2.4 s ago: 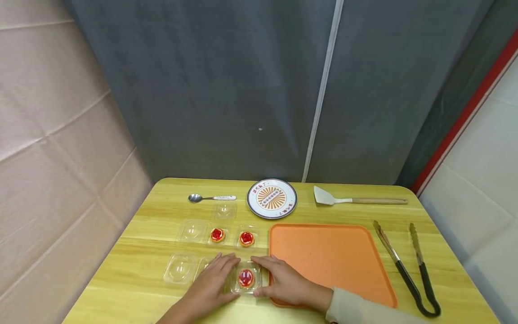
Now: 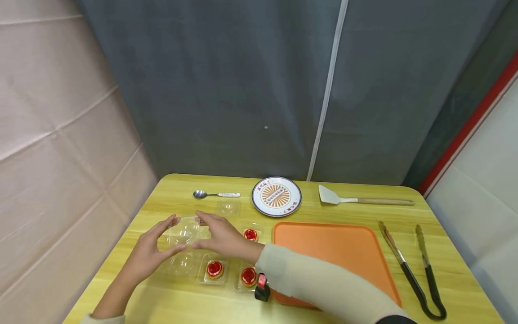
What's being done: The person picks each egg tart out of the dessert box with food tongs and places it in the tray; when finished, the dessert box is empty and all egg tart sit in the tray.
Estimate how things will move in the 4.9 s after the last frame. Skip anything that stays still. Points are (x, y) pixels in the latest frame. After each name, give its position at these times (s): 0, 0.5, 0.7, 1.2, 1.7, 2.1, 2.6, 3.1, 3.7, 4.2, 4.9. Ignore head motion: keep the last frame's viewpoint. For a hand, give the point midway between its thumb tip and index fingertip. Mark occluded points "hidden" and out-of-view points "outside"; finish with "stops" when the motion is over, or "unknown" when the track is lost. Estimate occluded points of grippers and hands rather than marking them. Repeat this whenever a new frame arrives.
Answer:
clear plastic dome lid: (185, 231) (164, 234) (163, 235) (164, 239) (164, 241) (165, 242) (164, 241) (164, 241) hidden hidden hidden
left hand: (178, 233) (156, 234) (156, 234) (158, 237) (159, 240) (159, 241) (158, 241) (166, 229) (209, 230) (213, 231) (214, 230)
right hand: (190, 229) (168, 232) (167, 233) (170, 238) (171, 240) (172, 241) (173, 239) (184, 230) (229, 226) (295, 223) (406, 238)

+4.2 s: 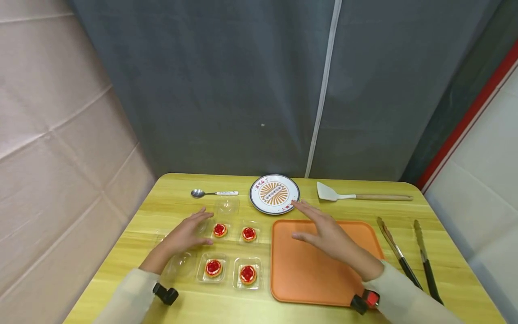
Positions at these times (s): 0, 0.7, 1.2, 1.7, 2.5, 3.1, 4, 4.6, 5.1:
metal food tongs with black handles: (414, 264) (414, 264) (413, 265) (418, 263) (336, 235) (266, 223) (247, 225) (248, 224) (253, 222)
right hand: (293, 221) (404, 234) (414, 249) (416, 251) (324, 228) (251, 223) (234, 230) (235, 228) (239, 226)

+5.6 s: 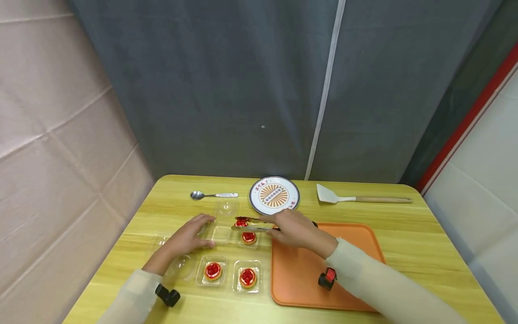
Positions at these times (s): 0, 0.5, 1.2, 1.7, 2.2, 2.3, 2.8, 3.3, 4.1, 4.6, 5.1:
metal food tongs with black handles: (274, 225) (309, 233) (329, 240) (324, 238) (297, 233) (292, 233) (283, 233) (276, 231) (288, 229) (314, 231) (339, 237)
egg tart with red topping: (241, 224) (271, 227) (291, 235) stops
egg tart with red topping: (248, 237) (248, 237) (248, 237) (248, 237) (248, 237) (248, 237) (248, 237) (246, 235) (258, 229) (281, 225) (307, 227)
left hand: (214, 232) (215, 232) (213, 233) (219, 228) (242, 235) stops
right hand: (262, 228) (293, 234) (315, 241) (309, 240) (284, 236) (281, 236) (270, 237) (266, 239) (275, 234) (300, 232) (326, 235)

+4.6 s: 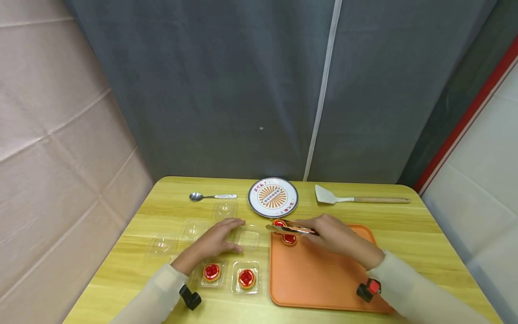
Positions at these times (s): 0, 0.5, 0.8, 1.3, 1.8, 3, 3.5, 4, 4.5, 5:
metal food tongs with black handles: (312, 231) (337, 237) (341, 242) (343, 243) (342, 242) (266, 257) (252, 267) (245, 263) (240, 265) (242, 260)
egg tart with red topping: (279, 225) (305, 228) (308, 235) stops
right hand: (298, 232) (324, 235) (330, 242) (331, 243) (332, 242) (252, 261) (235, 272) (229, 272) (226, 274) (225, 270)

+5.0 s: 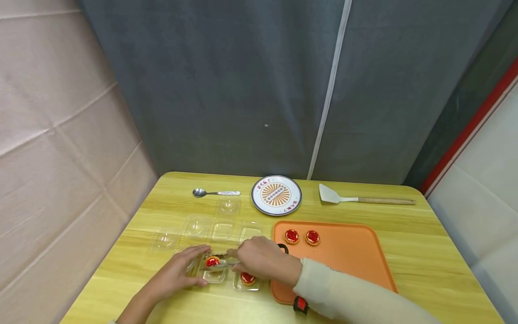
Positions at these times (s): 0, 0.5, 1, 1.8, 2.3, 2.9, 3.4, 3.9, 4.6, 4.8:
metal food tongs with black handles: (244, 257) (258, 254) (288, 254) (326, 266) (329, 265) (308, 265) (292, 269) (284, 271) (287, 270) (293, 268)
egg tart with red topping: (213, 262) (224, 256) (252, 251) (290, 259) stops
egg tart with red topping: (248, 276) (248, 276) (248, 276) (248, 276) (248, 276) (248, 276) (248, 276) (248, 277) (251, 272) (256, 269)
left hand: (208, 269) (208, 269) (209, 269) (209, 268) (214, 262) (244, 277) stops
right hand: (228, 267) (240, 259) (272, 256) (310, 267) (311, 265) (292, 267) (275, 274) (267, 278) (270, 275) (277, 271)

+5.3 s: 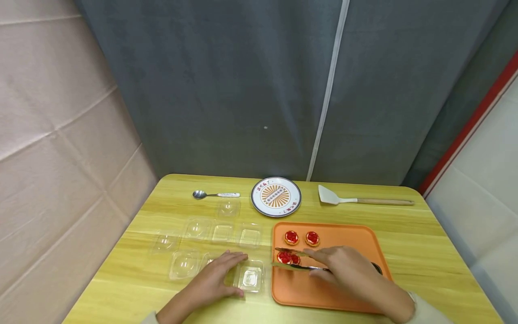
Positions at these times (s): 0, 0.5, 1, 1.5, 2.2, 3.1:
metal food tongs with black handles: (325, 264) (360, 266) (360, 270) (361, 270) (412, 268) (425, 278)
egg tart with red topping: (284, 257) (317, 255) (317, 260) stops
right hand: (306, 265) (337, 267) (338, 270) (341, 271) (411, 257) (429, 264)

